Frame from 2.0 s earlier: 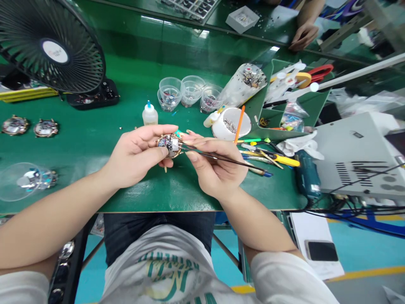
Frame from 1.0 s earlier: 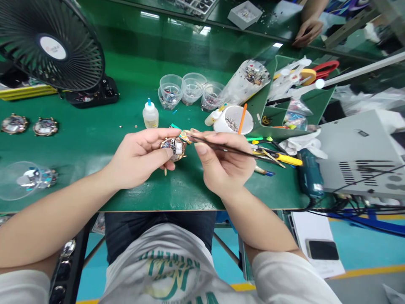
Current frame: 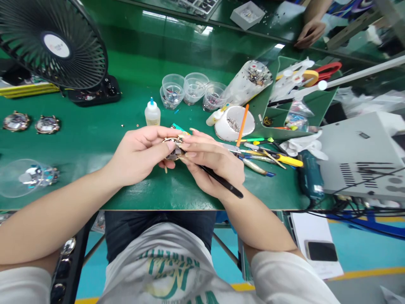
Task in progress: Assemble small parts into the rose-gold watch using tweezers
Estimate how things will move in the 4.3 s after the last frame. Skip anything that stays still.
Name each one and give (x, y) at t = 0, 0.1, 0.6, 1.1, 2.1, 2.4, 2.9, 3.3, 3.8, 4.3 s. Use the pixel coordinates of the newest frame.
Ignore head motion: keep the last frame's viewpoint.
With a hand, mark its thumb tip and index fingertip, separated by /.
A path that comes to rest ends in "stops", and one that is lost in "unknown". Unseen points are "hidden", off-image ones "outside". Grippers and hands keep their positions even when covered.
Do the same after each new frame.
rose-gold watch case: (173, 149) (173, 149) (174, 149) (174, 150) (177, 150) (179, 151) (176, 152) (175, 154) (180, 153) (180, 157)
black tweezers: (214, 175) (221, 162) (224, 153) (222, 155) (195, 168) (195, 171) (191, 173) (190, 176) (194, 169) (195, 171)
left hand: (182, 143)/(183, 137) (182, 143)/(183, 137) (186, 146)/(186, 138) (182, 145)/(184, 137) (185, 139)/(178, 135) (185, 144)/(183, 143) (179, 145)/(179, 149) (179, 146)/(178, 150) (193, 157)/(185, 156) (189, 162)/(184, 160)
right hand: (181, 161)/(183, 163) (188, 156)/(194, 153) (191, 150)/(199, 148) (190, 151)/(199, 150) (168, 170)/(180, 132) (169, 167)/(175, 133) (169, 166)/(171, 134) (169, 168)/(171, 136) (169, 167)/(176, 138) (167, 175)/(177, 149)

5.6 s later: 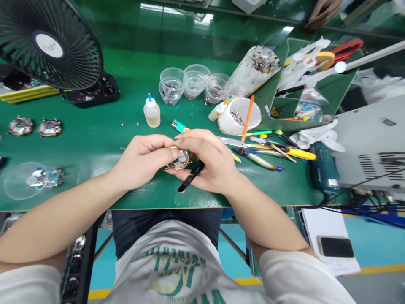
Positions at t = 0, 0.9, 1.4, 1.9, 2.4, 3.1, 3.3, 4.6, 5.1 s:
rose-gold watch case: (178, 158) (182, 169) (183, 167) (163, 134) (150, 193) stops
black tweezers: (192, 175) (198, 179) (198, 178) (190, 147) (202, 178) (192, 175) stops
yellow-handled screwdriver: (294, 152) (294, 152) (294, 152) (294, 152) (294, 152) (298, 146) (321, 161) (183, 192) (185, 191)
left hand: (182, 152)/(179, 156) (182, 174)/(180, 176) (187, 169)/(176, 174) (172, 137)/(168, 128) (150, 199)/(145, 183) (154, 201)/(151, 185) stops
right hand: (167, 171)/(173, 147) (170, 191)/(173, 159) (170, 189)/(175, 156) (169, 165)/(182, 137) (221, 179)/(221, 169) (300, 154)/(297, 139) (314, 175)/(313, 146) (182, 202)/(172, 188) (183, 200)/(171, 187)

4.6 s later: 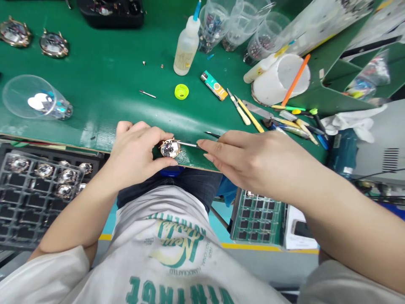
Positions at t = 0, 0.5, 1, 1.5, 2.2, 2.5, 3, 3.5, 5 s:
yellow-handled screwdriver: (212, 149) (212, 149) (211, 148) (211, 148) (228, 154) (205, 169) (199, 167) stops
right hand: (214, 155)/(199, 143) (212, 156)/(199, 142) (209, 152)/(194, 143) (209, 150)/(194, 144) (222, 159)/(207, 146) (206, 175)/(197, 159) (202, 172)/(191, 158) stops

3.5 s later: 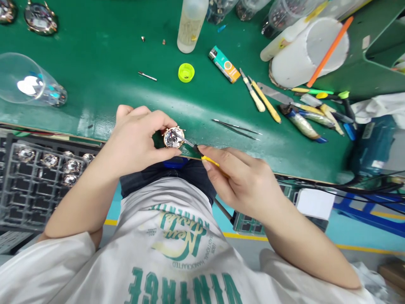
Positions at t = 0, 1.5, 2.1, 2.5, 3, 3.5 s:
yellow-handled screwdriver: (205, 158) (205, 155) (204, 154) (203, 150) stops

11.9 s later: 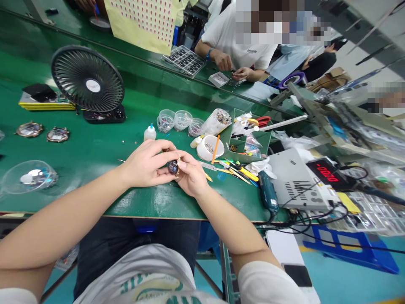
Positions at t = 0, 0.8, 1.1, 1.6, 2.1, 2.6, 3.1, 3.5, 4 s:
rose-gold watch case: (173, 166) (230, 198) (231, 254) (249, 243) (269, 256) hidden hidden hidden hidden
right hand: (176, 161)/(170, 153) (226, 213)/(215, 183) (234, 256)/(229, 246) (245, 236)/(248, 238) (273, 256)/(268, 248) (187, 171)/(186, 172) (152, 170)/(162, 176) (152, 176)/(161, 179) (153, 177)/(162, 178)

